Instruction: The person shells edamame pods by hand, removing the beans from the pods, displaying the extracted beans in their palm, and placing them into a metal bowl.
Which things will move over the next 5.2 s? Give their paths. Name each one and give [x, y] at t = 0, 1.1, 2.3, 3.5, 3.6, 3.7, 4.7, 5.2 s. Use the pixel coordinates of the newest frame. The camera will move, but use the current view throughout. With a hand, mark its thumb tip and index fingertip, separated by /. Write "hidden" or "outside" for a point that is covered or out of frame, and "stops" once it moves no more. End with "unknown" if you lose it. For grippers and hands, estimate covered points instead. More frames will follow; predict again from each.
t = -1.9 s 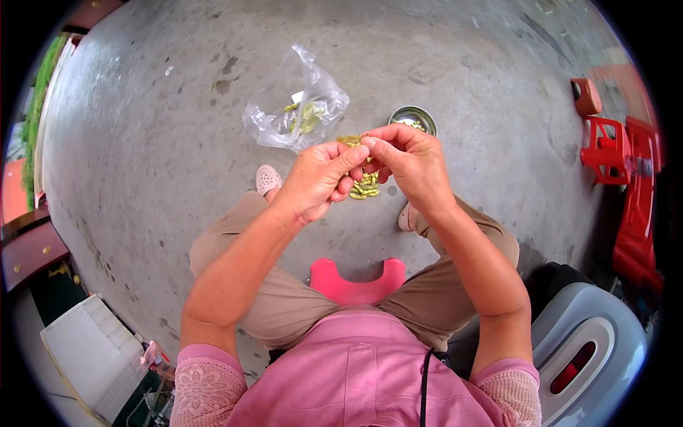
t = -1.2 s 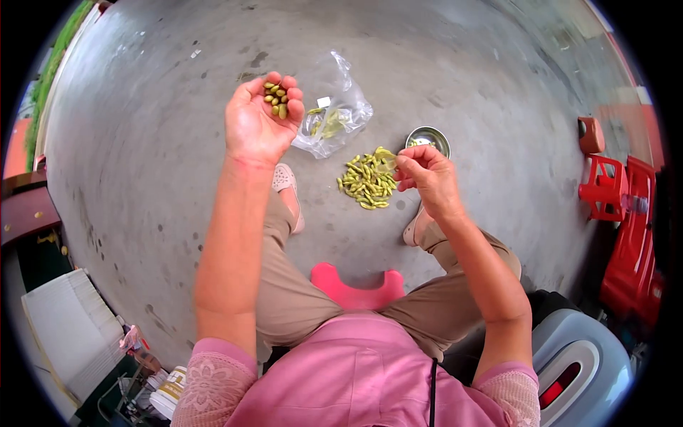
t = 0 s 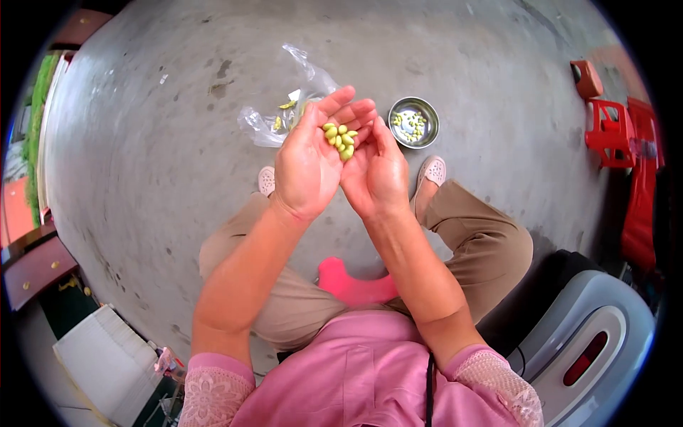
handful of shelled edamame beans: [340, 140] [417, 140] hidden hidden hidden hidden hidden hidden
left hand: [311, 103]/[353, 93] [291, 103]/[318, 100] [280, 108]/[310, 102] [286, 107]/[318, 105] [286, 106]/[318, 104] [288, 101]/[320, 99] [287, 99]/[316, 98] [348, 142]/[362, 143]
right hand: [381, 120]/[359, 109] [420, 129]/[417, 130] [380, 176]/[383, 178] [379, 176]/[383, 181] [379, 177]/[383, 181] [380, 180]/[382, 183] [376, 179]/[379, 182] [377, 148]/[377, 143]

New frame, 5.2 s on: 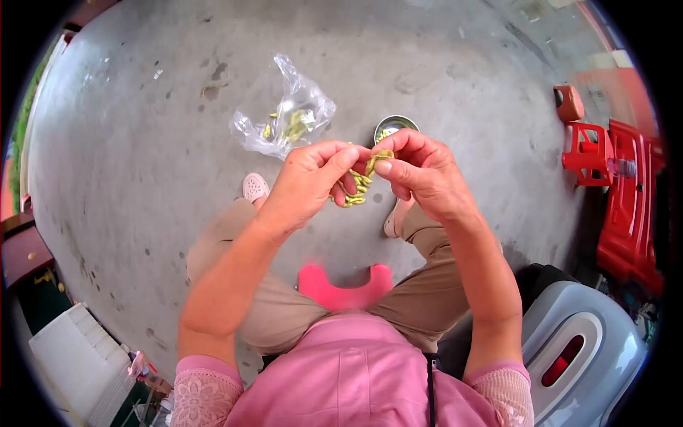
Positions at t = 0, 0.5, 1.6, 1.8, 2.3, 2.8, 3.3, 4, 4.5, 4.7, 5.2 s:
green edamame pod: [377, 159] [376, 148] [370, 155] [370, 156] [376, 157] [365, 172] [362, 165] [362, 151] [302, 142] hidden hidden
handful of shelled edamame beans: hidden hidden hidden hidden hidden hidden hidden hidden [245, 117] [233, 119] [285, 126]
left hand: [354, 153]/[364, 155] [371, 157]/[372, 157] [354, 162]/[360, 150] [356, 167]/[358, 154] [365, 169]/[360, 162] [360, 159]/[365, 168] [354, 163]/[369, 161] [339, 155]/[350, 147] [236, 104]/[246, 91] [225, 104]/[237, 89] [277, 105]/[293, 98]
right hand: [380, 160]/[380, 157] [384, 151]/[379, 145] [379, 154]/[372, 157] [378, 157]/[372, 163] [378, 159]/[377, 169] [378, 173]/[382, 183] [376, 165]/[375, 173] [372, 159]/[374, 153] [311, 140]/[311, 148] [298, 119]/[295, 125] [381, 185]/[379, 188]

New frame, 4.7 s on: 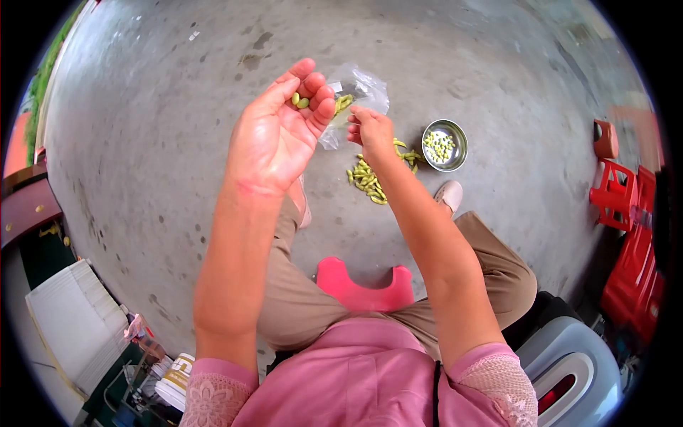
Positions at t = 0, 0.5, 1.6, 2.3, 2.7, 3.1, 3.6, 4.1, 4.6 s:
handful of shelled edamame beans: [300, 101] [363, 123] hidden hidden hidden [425, 188] [425, 185] [425, 182] [425, 180]
green edamame pod: hidden hidden [407, 152] [470, 158] [460, 174] [458, 170] [462, 181] [452, 182] [459, 168]
left hand: [294, 82]/[310, 66] [360, 96]/[378, 92] [395, 116]/[406, 110] [456, 171]/[453, 182] [440, 177]/[437, 188] [460, 189]/[445, 199] [454, 182]/[456, 204] [458, 183]/[440, 198] [454, 185]/[446, 185]
right hand: [356, 109]/[351, 114] [421, 190]/[419, 192] [411, 153]/[410, 156] [485, 158]/[475, 162] [473, 179]/[465, 185] [466, 178]/[467, 189] [474, 183]/[477, 196] [463, 188]/[468, 199] [467, 172]/[469, 180]

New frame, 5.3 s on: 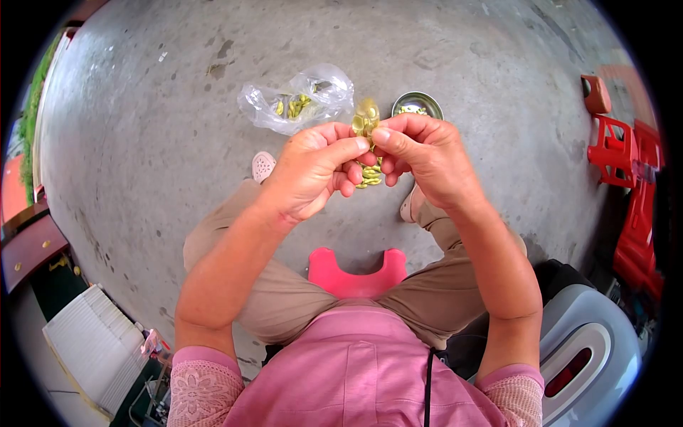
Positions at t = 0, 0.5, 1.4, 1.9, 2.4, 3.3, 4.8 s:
handful of shelled edamame beans: hidden hidden [207, 103] [218, 105] [260, 110] hidden hidden
green edamame pod: [366, 120] [366, 122] [301, 133] hidden hidden hidden hidden
green edamame pod: hidden hidden hidden hidden hidden [370, 123] [369, 143]
left hand: [360, 138]/[364, 145] [360, 140]/[370, 142] [198, 85]/[211, 71] [210, 89]/[229, 72] [260, 87]/[276, 71] [328, 111]/[342, 109] [370, 155]/[359, 161]
right hand: [381, 129]/[374, 137] [376, 127]/[374, 137] [303, 137]/[301, 143] [360, 162]/[357, 164] [378, 175]/[378, 178] [378, 110]/[379, 118] [382, 143]/[384, 155]

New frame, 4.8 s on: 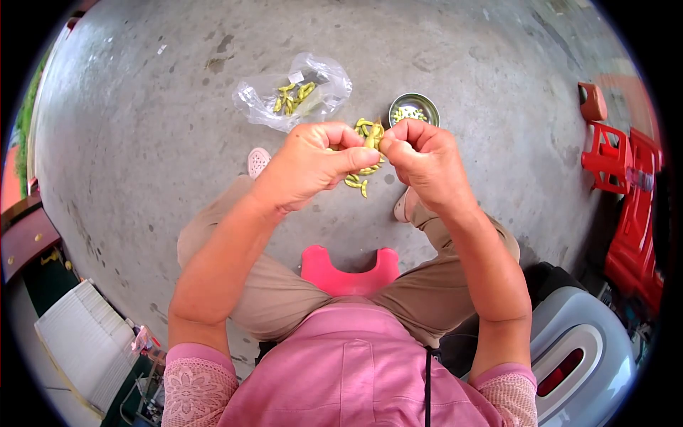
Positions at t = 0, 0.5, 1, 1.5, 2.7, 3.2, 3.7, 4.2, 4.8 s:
handful of shelled edamame beans: hidden hidden hidden [349, 173] [223, 98] [218, 101] [338, 136] [370, 126] [426, 142]
green edamame pod: [372, 141] [376, 146] [367, 163] [366, 160] [363, 159] hidden hidden hidden hidden
left hand: [373, 152]/[362, 157] [374, 153]/[371, 161] [374, 135]/[373, 167] [368, 144]/[374, 162] [225, 68]/[248, 53] [197, 72]/[224, 48] [293, 91]/[352, 67] [286, 62]/[315, 47] [294, 71]/[320, 72]
right hand: [385, 141]/[386, 153] [394, 120]/[390, 143] [389, 130]/[384, 150] [384, 130]/[380, 148] [378, 150]/[374, 153] [314, 111]/[308, 113] [377, 104]/[347, 96] [377, 106]/[362, 105] [430, 130]/[425, 129]

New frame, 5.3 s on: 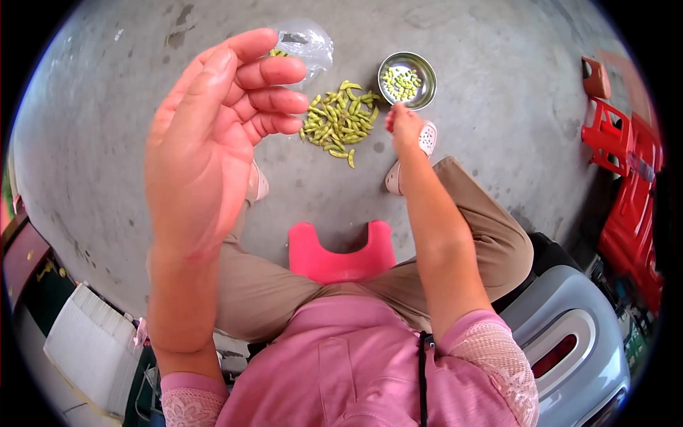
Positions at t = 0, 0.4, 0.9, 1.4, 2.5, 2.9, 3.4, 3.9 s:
green edamame pod: hidden hidden hidden [367, 158] [366, 129] [353, 136] [362, 128] [367, 123]
left hand: [212, 61]/[267, 39] [207, 71]/[269, 53] [257, 69]/[291, 47] [366, 177]/[365, 143] [339, 150]/[357, 115] [345, 167]/[341, 149] [360, 160]/[355, 146] [367, 136]/[373, 124]
right hand: [398, 104]/[394, 110] [352, 129]/[350, 135] [357, 114]/[359, 123] [397, 121]/[405, 150] [383, 140]/[370, 152] [370, 147]/[365, 156] [383, 147]/[378, 154] [376, 143]/[377, 155]

